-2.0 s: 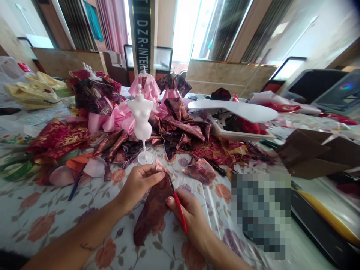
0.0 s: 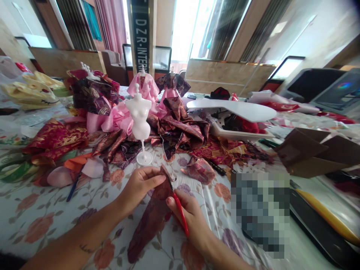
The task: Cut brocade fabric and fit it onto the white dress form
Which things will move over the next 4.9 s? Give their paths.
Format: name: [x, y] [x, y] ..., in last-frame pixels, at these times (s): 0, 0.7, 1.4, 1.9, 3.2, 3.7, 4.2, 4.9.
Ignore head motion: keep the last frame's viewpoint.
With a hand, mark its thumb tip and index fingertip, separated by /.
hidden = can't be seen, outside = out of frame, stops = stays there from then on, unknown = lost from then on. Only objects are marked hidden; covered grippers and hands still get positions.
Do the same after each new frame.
maroon brocade fabric piece: [151, 216] [150, 220] [149, 224] [148, 226] [144, 205] [146, 200] [147, 202] [148, 202]
red-handled scissors: [177, 202] [176, 205] [176, 205] [176, 206] [173, 192] [265, 147] [220, 159] [176, 175]
left hand: [166, 177]/[168, 178] [166, 183]/[166, 183] [164, 185]/[164, 185] [163, 187]/[167, 186] [147, 166]/[145, 168] [146, 168]/[146, 168] [149, 169]/[149, 171] [139, 166]/[143, 164]
right hand: [166, 195]/[172, 208] [166, 198]/[172, 210] [166, 200]/[178, 211] [167, 202]/[180, 213] [169, 193]/[174, 187] [241, 146]/[247, 147] [214, 162]/[219, 163] [155, 203]/[156, 205]

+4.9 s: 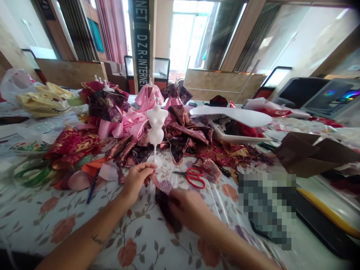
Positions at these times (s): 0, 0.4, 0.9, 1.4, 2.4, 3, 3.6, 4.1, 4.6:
maroon brocade fabric piece: [164, 202] [171, 183] [171, 183] [174, 185] [170, 185] [165, 168] [159, 125] [157, 125] [160, 126]
left hand: [154, 169]/[156, 168] [166, 182]/[164, 174] [162, 172]/[163, 176] [165, 177]/[165, 175] [161, 184]/[161, 177] [161, 159]/[158, 152] [142, 114]/[140, 115] [140, 115]/[140, 115] [147, 118]/[142, 114]
right hand: [170, 204]/[171, 205] [182, 187]/[184, 188] [184, 186]/[185, 173] [178, 193]/[179, 176] [179, 187]/[181, 169] [174, 168]/[168, 161] [164, 126]/[165, 123] [160, 123]/[163, 119] [162, 125]/[162, 121]

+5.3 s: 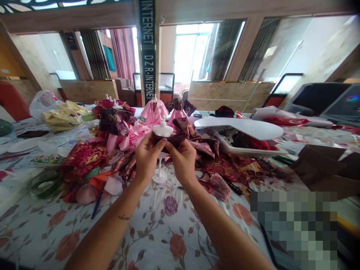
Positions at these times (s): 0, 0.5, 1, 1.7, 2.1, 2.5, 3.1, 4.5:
maroon brocade fabric piece: [168, 141] [164, 140] [163, 148] [165, 150] [166, 149] [164, 150] [161, 154] [157, 154]
white miniature dress form: [162, 143] [158, 145] [160, 153] [163, 155] [162, 155] [162, 156] [161, 158] [156, 153]
left hand: [164, 138]/[161, 131] [158, 135]/[158, 127] [158, 136]/[161, 134] [156, 135]/[161, 127] [159, 136]/[167, 135] [157, 135]/[168, 136] [159, 137]/[167, 139] [159, 145]/[158, 139]
right hand: [165, 141]/[167, 138] [161, 146]/[162, 140] [170, 146]/[168, 149] [174, 148]/[177, 152] [176, 145]/[182, 152] [176, 148]/[185, 151] [168, 153]/[176, 146] [168, 155]/[163, 156]

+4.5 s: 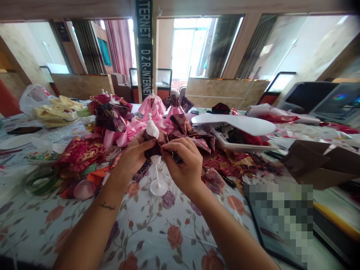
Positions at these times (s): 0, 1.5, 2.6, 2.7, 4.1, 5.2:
maroon brocade fabric piece: [155, 149] [162, 148] [163, 152] [163, 152] [164, 145] [156, 138]
white miniature dress form: [154, 147] [155, 149] [165, 155] [165, 155] [162, 150] [158, 142]
left hand: [157, 139]/[156, 134] [160, 142]/[163, 133] [161, 139]/[169, 142] [160, 139]/[169, 142] [166, 138]/[168, 133] [151, 132]/[153, 135]
right hand: [166, 149]/[162, 150] [173, 143]/[180, 146] [168, 144]/[172, 147] [168, 144]/[172, 147] [168, 142]/[173, 145] [156, 155]/[163, 143]

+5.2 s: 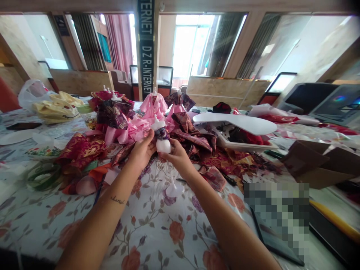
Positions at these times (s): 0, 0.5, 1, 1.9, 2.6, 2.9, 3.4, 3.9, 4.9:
maroon brocade fabric piece: [159, 135] [130, 124] [194, 177] [186, 195] [161, 205] [157, 199] [167, 207] [169, 211] [169, 210]
red-handled scissors: hidden hidden hidden [202, 182] [196, 184] [213, 186] [200, 206] [199, 209] [198, 210]
left hand: [154, 129]/[156, 132] [130, 119]/[130, 121] [200, 171]/[204, 170] [188, 202]/[188, 197] [176, 190]/[183, 180] [172, 180]/[175, 174] [178, 187]/[180, 173] [180, 188]/[183, 177] [178, 193]/[182, 180]
right hand: [159, 152]/[165, 141] [157, 153]/[159, 145] [210, 163]/[192, 177] [189, 202]/[195, 202] [197, 186]/[195, 182] [208, 183]/[204, 181] [194, 201]/[195, 214] [191, 206]/[196, 218] [192, 208]/[196, 219]

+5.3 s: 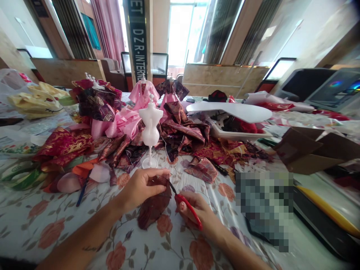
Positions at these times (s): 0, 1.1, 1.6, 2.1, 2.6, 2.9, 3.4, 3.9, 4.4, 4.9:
maroon brocade fabric piece: [155, 204] [156, 210] [155, 214] [155, 217] [155, 217] [150, 198] [163, 215] [162, 213] [164, 218] [158, 202]
red-handled scissors: [183, 203] [184, 207] [184, 209] [183, 209] [184, 211] [185, 196] [194, 186] stops
left hand: [165, 188]/[170, 172] [168, 196]/[174, 179] [169, 201]/[175, 182] [168, 206]/[177, 185] [168, 210]/[177, 186] [161, 181]/[160, 154] [172, 221]/[180, 179] [173, 212]/[174, 171] [176, 222]/[178, 177] [166, 182]/[164, 163]
right hand: [178, 201]/[185, 212] [176, 205]/[184, 214] [176, 207]/[184, 216] [175, 208]/[187, 216] [174, 211]/[187, 218] [180, 195]/[184, 195] [181, 186]/[178, 189] [209, 170]/[207, 172] [190, 179]/[188, 177] [196, 170]/[195, 162]

